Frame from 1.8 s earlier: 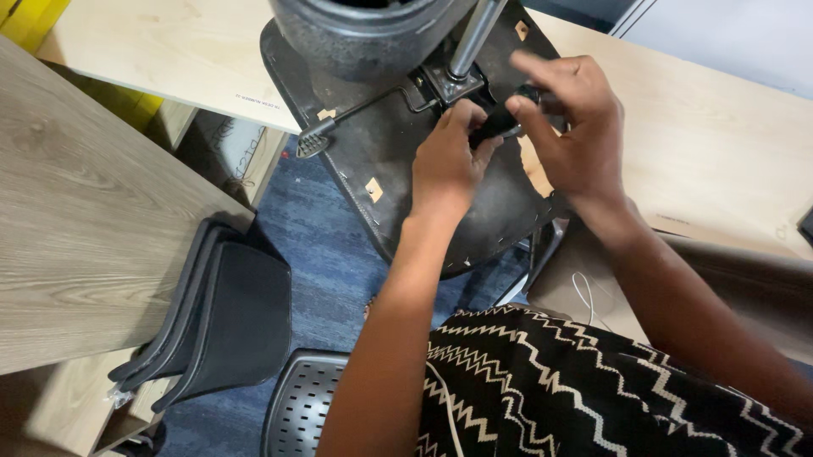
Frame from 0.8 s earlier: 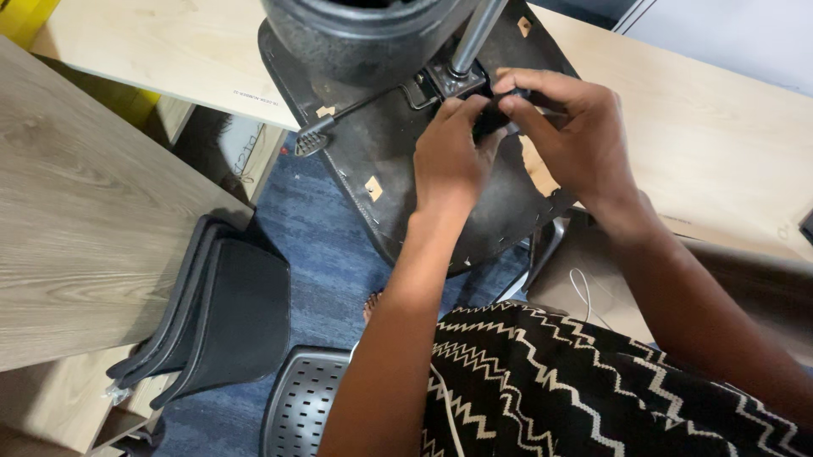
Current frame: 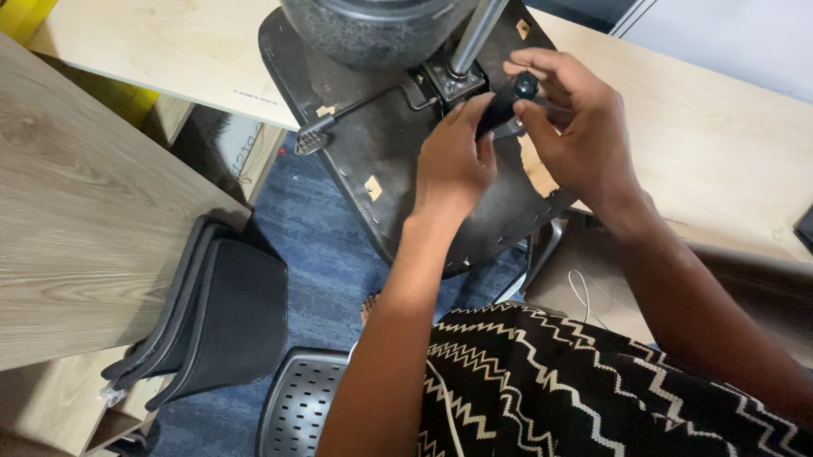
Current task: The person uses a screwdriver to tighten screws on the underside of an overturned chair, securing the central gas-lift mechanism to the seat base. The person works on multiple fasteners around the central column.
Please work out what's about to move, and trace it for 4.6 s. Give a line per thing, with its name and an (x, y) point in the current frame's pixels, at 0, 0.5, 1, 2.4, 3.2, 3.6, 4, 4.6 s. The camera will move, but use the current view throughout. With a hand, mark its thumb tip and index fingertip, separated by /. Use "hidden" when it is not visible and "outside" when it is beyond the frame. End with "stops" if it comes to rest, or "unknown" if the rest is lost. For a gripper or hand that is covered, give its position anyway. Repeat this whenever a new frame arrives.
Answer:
black-handled screwdriver: (498, 110) (490, 116) (485, 120) (485, 118) (487, 126) (490, 117) (492, 108) (507, 112)
left hand: (489, 133)/(490, 95) (484, 132)/(481, 103) (490, 138)/(480, 104) (483, 136)/(478, 112) (491, 143)/(474, 122) (494, 137)/(475, 118) (485, 129)/(481, 113) (497, 134)/(497, 106)
right hand: (519, 106)/(519, 56) (509, 113)/(509, 63) (494, 119)/(491, 70) (502, 115)/(497, 76) (501, 117)/(497, 88) (508, 112)/(505, 76) (515, 109)/(505, 68) (533, 110)/(533, 62)

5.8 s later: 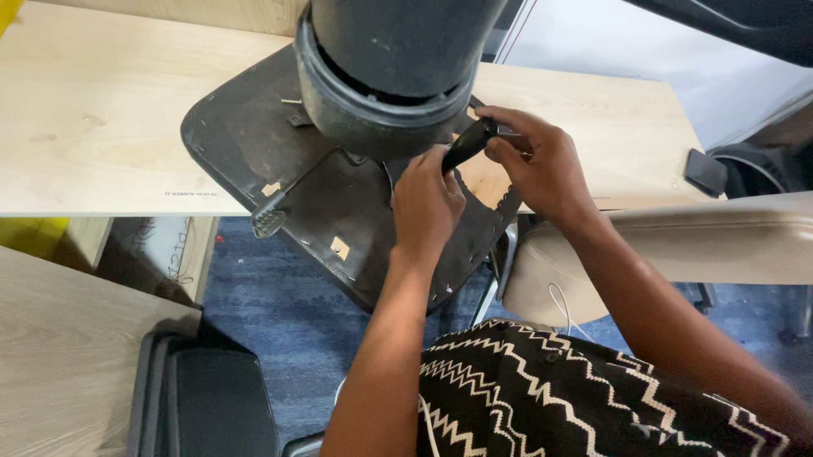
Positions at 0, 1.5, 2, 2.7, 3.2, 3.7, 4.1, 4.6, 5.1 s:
black-handled screwdriver: (464, 147) (436, 155) (418, 157) (418, 156) (415, 153) (420, 147) (432, 153) (446, 136) (430, 139)
left hand: (448, 170)/(449, 150) (415, 174)/(419, 165) (398, 194)/(396, 182) (391, 197)/(392, 178) (395, 193)/(394, 180) (396, 190)/(395, 183) (420, 173)/(418, 163) (437, 161)/(436, 136) (437, 157)/(422, 128)
right hand: (491, 146)/(484, 112) (457, 142)/(453, 110) (441, 156)/(428, 128) (435, 147)/(423, 118) (439, 149)/(423, 116) (439, 131)/(426, 98) (441, 134)/(435, 119) (469, 119)/(459, 85) (447, 126)/(432, 96)

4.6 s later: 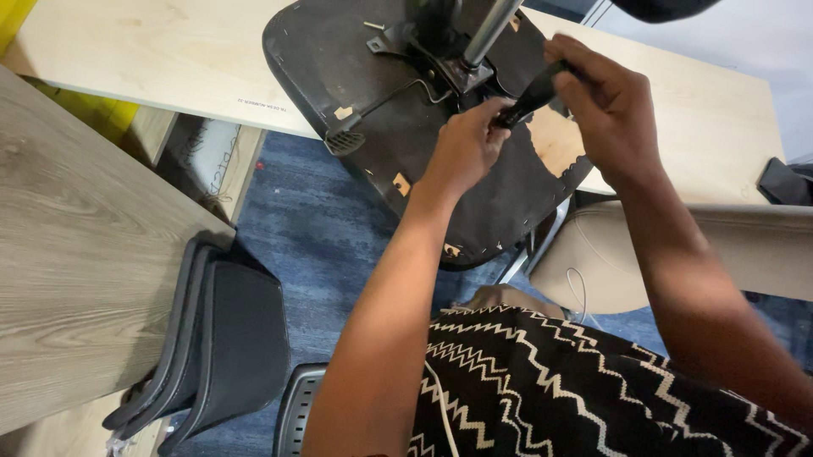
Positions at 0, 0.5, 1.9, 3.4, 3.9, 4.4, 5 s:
black-handled screwdriver: (526, 102) (510, 101) (484, 94) (481, 92) (482, 98) (487, 107) (486, 109)
left hand: (507, 128)/(511, 102) (508, 124)/(500, 90) (488, 122)/(485, 80) (485, 115)/(471, 90) (493, 117)/(472, 96) (494, 120)/(480, 97) (497, 121)/(479, 99)
right hand: (562, 84)/(558, 45) (539, 87)/(530, 52) (510, 85)/(500, 48) (489, 105)/(491, 57) (490, 110)/(495, 67) (503, 95)/(504, 68) (504, 103)/(506, 60)

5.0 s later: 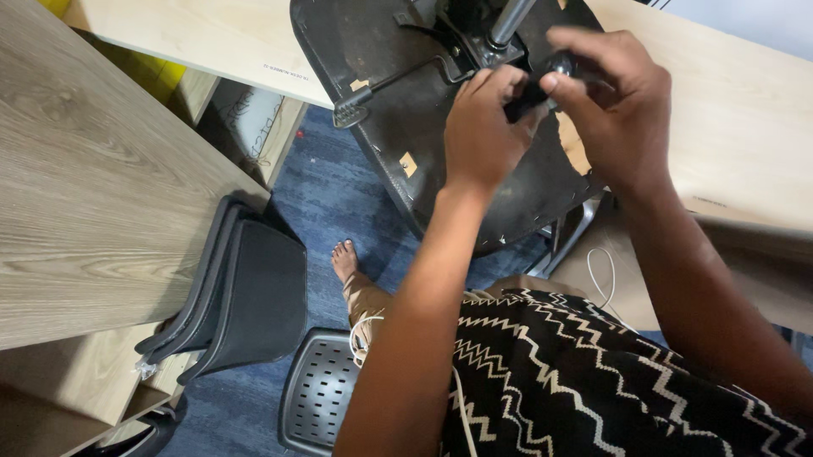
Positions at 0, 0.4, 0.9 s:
right hand: (549, 89)/(556, 43) (546, 90)/(551, 58) (539, 92)/(541, 54)

